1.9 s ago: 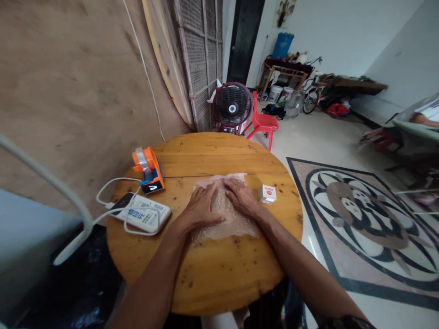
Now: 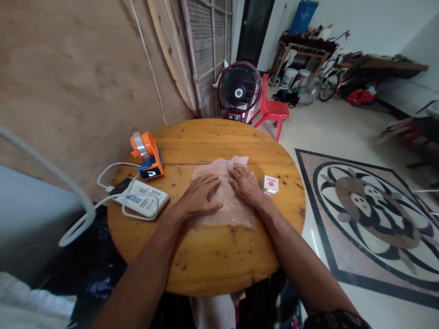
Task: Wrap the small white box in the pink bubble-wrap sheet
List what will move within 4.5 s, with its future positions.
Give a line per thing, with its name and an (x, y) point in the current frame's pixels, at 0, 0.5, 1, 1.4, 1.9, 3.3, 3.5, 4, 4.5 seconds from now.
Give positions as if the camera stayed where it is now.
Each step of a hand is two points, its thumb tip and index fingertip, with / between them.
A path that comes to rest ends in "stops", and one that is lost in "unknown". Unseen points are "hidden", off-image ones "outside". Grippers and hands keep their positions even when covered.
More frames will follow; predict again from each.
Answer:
small white box with red logo: (271, 185) (271, 185) (271, 185) (271, 185) (271, 185) (236, 182) (219, 182) (221, 186) (219, 187)
left hand: (220, 204)/(221, 182) (218, 206)/(219, 176) (216, 208)/(213, 176) (216, 207)/(210, 177) (223, 188)/(221, 173) (224, 198)/(220, 173) (214, 187)/(218, 165) (208, 179)/(215, 169) (210, 177)/(215, 181)
right hand: (231, 179)/(228, 169) (223, 193)/(224, 176) (227, 176)/(228, 168) (227, 176)/(228, 163) (227, 176)/(229, 163) (237, 197)/(238, 177) (217, 195)/(218, 180) (219, 198)/(216, 180) (217, 199)/(214, 180)

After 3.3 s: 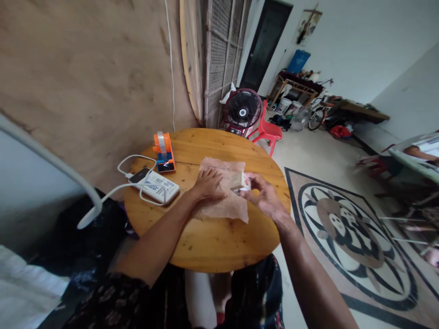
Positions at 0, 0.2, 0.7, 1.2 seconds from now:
small white box with red logo: (241, 182) (225, 182) (224, 186) (223, 186)
left hand: (226, 196)/(224, 176) (220, 185)/(224, 169) (215, 179)/(220, 172) (217, 177)/(220, 181)
right hand: (242, 192)/(244, 177) (224, 191)/(225, 180) (223, 195)/(221, 180) (222, 196)/(220, 180)

